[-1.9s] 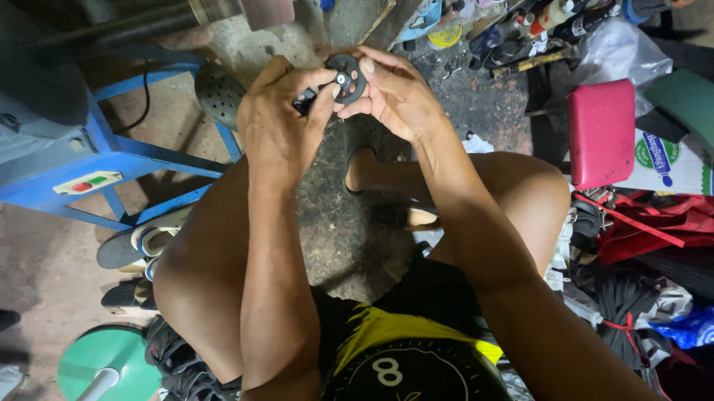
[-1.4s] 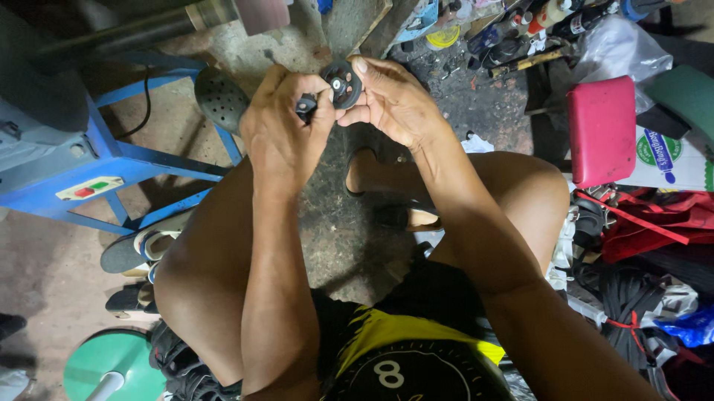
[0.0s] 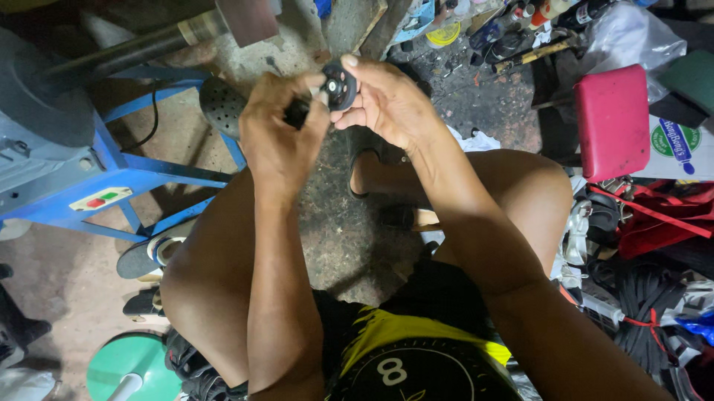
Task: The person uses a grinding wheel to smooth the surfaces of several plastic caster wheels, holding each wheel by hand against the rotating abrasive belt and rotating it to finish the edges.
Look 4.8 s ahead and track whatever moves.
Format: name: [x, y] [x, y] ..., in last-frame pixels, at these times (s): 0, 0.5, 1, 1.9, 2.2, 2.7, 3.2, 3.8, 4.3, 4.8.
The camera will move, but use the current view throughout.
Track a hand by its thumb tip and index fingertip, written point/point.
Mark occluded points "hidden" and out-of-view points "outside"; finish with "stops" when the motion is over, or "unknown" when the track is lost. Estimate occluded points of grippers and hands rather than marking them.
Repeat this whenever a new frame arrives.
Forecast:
black plastic caster wheel: [337, 86] [336, 95] [337, 88] [367, 60] [363, 59] [374, 71] [362, 100] [356, 109] [320, 90] [316, 94]
bunch of black caster wheels: [296, 113] [297, 108] [301, 116] [314, 130] [324, 132] [331, 135] [360, 144] [342, 149] [327, 140] [337, 149]
left hand: [318, 103]/[314, 81] [317, 89]/[309, 85] [332, 102]/[320, 77] [297, 105]/[320, 73] [307, 93]/[307, 66] [313, 121]/[314, 70] [322, 90]/[360, 77] [314, 99]/[369, 97] [301, 94]/[321, 91] [298, 94]/[317, 91]
right hand: [354, 59]/[331, 80] [348, 67]/[330, 86] [355, 61]/[335, 79] [390, 52]/[356, 31] [375, 51]/[360, 48] [382, 57]/[379, 51] [364, 72]/[374, 76] [363, 77]/[375, 87] [342, 128]/[344, 95] [338, 134]/[329, 114]

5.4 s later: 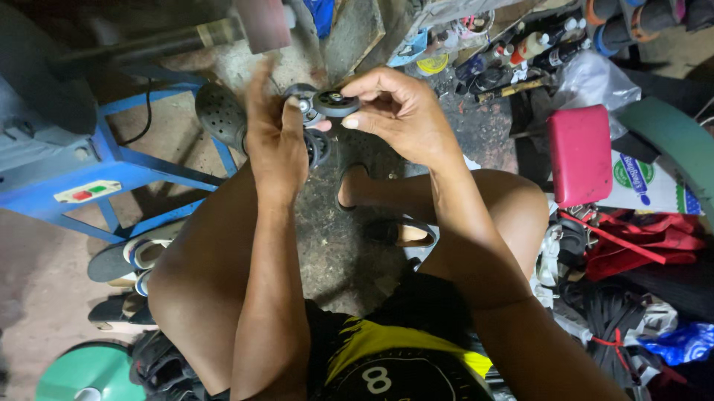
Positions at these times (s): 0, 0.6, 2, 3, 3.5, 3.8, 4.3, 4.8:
black plastic caster wheel: [302, 105] hidden [279, 93] [275, 89] [280, 102] [274, 112] [291, 122] [300, 126]
black plastic caster wheel: [336, 102] [332, 85] [292, 67] [287, 62] [293, 73] [314, 82] [323, 99] [325, 108]
bunch of black caster wheels: [314, 148] [330, 144] [308, 127] [308, 121] [310, 137] [301, 149] [305, 160] hidden
left hand: [292, 100]/[294, 89] [326, 96]/[329, 78] [297, 79]/[276, 64] [294, 74]/[279, 65] [297, 90]/[281, 73] [284, 94]/[282, 84] [313, 112]/[308, 95] [315, 117]/[310, 108]
right hand: [348, 124]/[347, 95] [344, 104]/[343, 70] [314, 73]/[304, 62] [312, 70]/[304, 60] [319, 80]/[309, 70] [335, 86]/[319, 70] [339, 96]/[324, 81] [340, 97]/[326, 97]

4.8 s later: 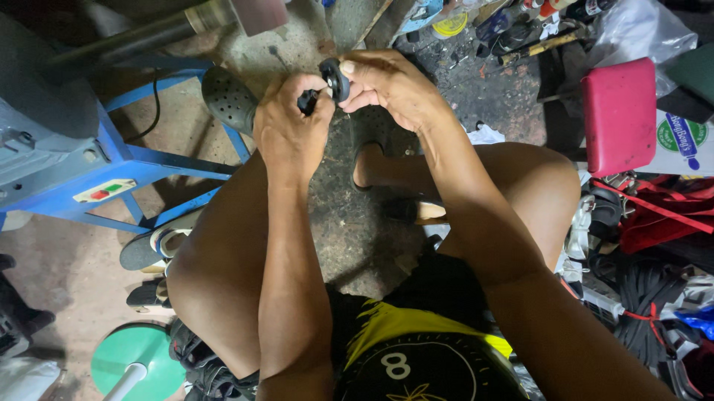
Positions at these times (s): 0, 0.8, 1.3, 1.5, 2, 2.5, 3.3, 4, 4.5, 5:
black plastic caster wheel: [308, 101] [297, 93] [316, 86] [310, 90] [310, 84] [293, 94] [304, 83] [306, 66] [296, 75] [308, 70]
black plastic caster wheel: [334, 80] [356, 60] [349, 71] [346, 71] [342, 72] [345, 64] [338, 81] [345, 69] [346, 52] [341, 58]
left hand: [323, 91]/[317, 81] [319, 80]/[310, 71] [333, 87]/[330, 79] [322, 88]/[318, 80] [335, 78]/[323, 63] [310, 70]/[304, 62] [322, 78]/[315, 65] [330, 71]/[323, 65] [319, 72]/[313, 50] [334, 75]/[326, 59]
right hand: [349, 68]/[335, 69] [381, 36]/[351, 52] [366, 43]/[347, 67] [361, 48]/[343, 68] [353, 58]/[342, 59] [368, 42]/[340, 56] [353, 56]/[329, 75] [370, 65]/[333, 43] [358, 88]/[349, 12] [353, 93]/[343, 18]

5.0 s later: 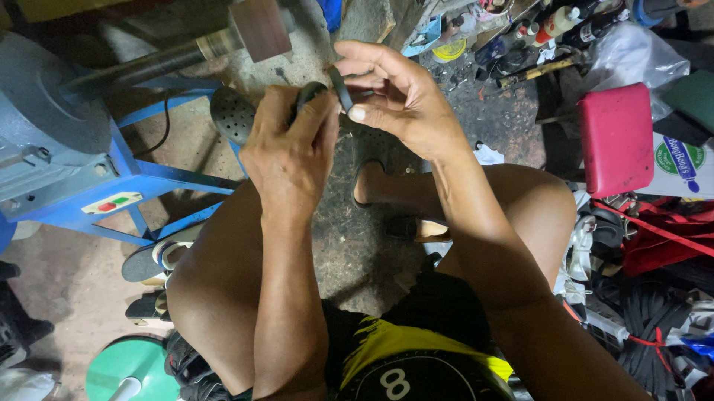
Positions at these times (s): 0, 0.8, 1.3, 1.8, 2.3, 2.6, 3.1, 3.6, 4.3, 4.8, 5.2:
black plastic caster wheel: [309, 100] [307, 99] [316, 91] [319, 94] [317, 92] [318, 88] [320, 86] [312, 90] [297, 76] [292, 74] [292, 67]
black plastic caster wheel: [340, 89] [380, 55] [375, 57] [385, 52] [383, 61] [370, 74] [361, 83] [341, 106] [325, 98] [321, 94] [319, 88]
bunch of black caster wheels: hidden [321, 156] [310, 171] [311, 169] [309, 145] [312, 140] [300, 124] hidden hidden hidden hidden
left hand: [334, 104]/[326, 91] [311, 103]/[291, 66] [327, 120]/[300, 56] [332, 122]/[306, 68] [344, 107]/[282, 85] [347, 98]/[282, 91] [347, 95]/[290, 92] [337, 96]/[283, 95] [313, 81]/[270, 96] [309, 77]/[270, 90] [309, 72]/[270, 89]
right hand: [352, 120]/[343, 53] [419, 42]/[368, 37] [414, 50]/[369, 37] [430, 39]/[376, 33] [421, 53]/[378, 33] [399, 63]/[365, 48] [390, 68]/[345, 61] [344, 87]/[324, 88] [328, 73]/[312, 82] [323, 69]/[309, 71] [321, 65]/[307, 68]

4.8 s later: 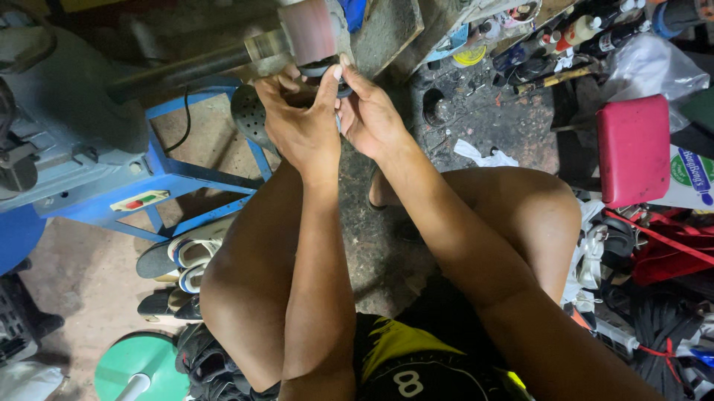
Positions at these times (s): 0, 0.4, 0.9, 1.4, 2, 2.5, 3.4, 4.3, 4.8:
black plastic caster wheel: [318, 66] [318, 59] [321, 65] [322, 62] [350, 80] [363, 87] [338, 79] [322, 72] [323, 62]
black plastic caster wheel: [344, 88] [342, 82] [345, 87] [349, 87] [371, 92] [380, 95] [358, 95] [355, 84] [357, 78]
bunch of black caster wheels: hidden hidden hidden hidden [340, 139] [345, 141] [335, 147] [330, 134] [335, 124]
left hand: [337, 70]/[297, 81] [336, 65]/[297, 80] [339, 68]/[300, 82] [340, 70]/[302, 95] [328, 89]/[326, 72] [349, 92]/[345, 88] [351, 96]/[326, 69] [337, 84]/[317, 68] [337, 65]/[311, 58]
right hand: [348, 63]/[333, 64] [346, 58]/[332, 61] [347, 66]/[337, 67] [352, 66]/[335, 66] [377, 70]/[358, 81] [381, 70]/[364, 83] [359, 64]/[339, 81] [350, 74]/[329, 70] [350, 71]/[342, 68]

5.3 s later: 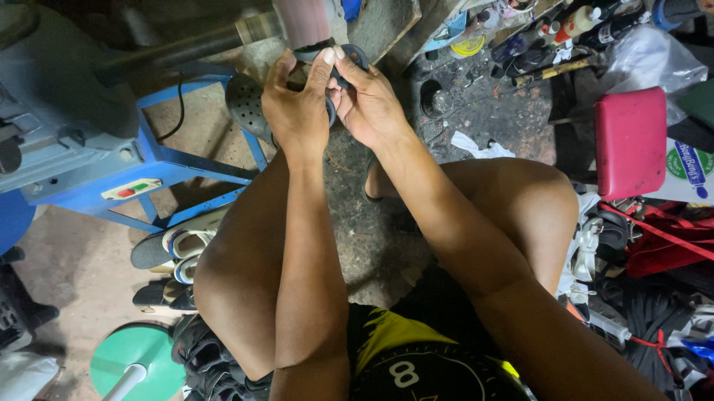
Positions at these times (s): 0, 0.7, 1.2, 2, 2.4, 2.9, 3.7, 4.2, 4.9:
black plastic caster wheel: [314, 50] [323, 58] [338, 70] [342, 72] [336, 66] [338, 65] [340, 93] [342, 109] hidden
black plastic caster wheel: [350, 65] [358, 75] [370, 76] [385, 73] [381, 69] [379, 71] [362, 89] [349, 168] [346, 176]
bunch of black caster wheels: [329, 111] [336, 123] [338, 137] [342, 133] [332, 127] [332, 127] [323, 127] [333, 126] [331, 122]
left hand: [326, 56]/[301, 52] [335, 70]/[320, 58] [344, 88]/[327, 59] [346, 90]/[331, 69] [323, 74]/[323, 78] [329, 75]/[322, 79] [313, 78]/[318, 80] [321, 102]/[337, 87] [290, 87]/[323, 81]
right hand: [341, 57]/[334, 55] [349, 65]/[342, 65] [360, 75]/[347, 61] [395, 42]/[358, 58] [402, 41]/[361, 62] [404, 38]/[375, 83] [364, 81]/[355, 83] [344, 155]/[345, 158] [337, 151]/[307, 106]

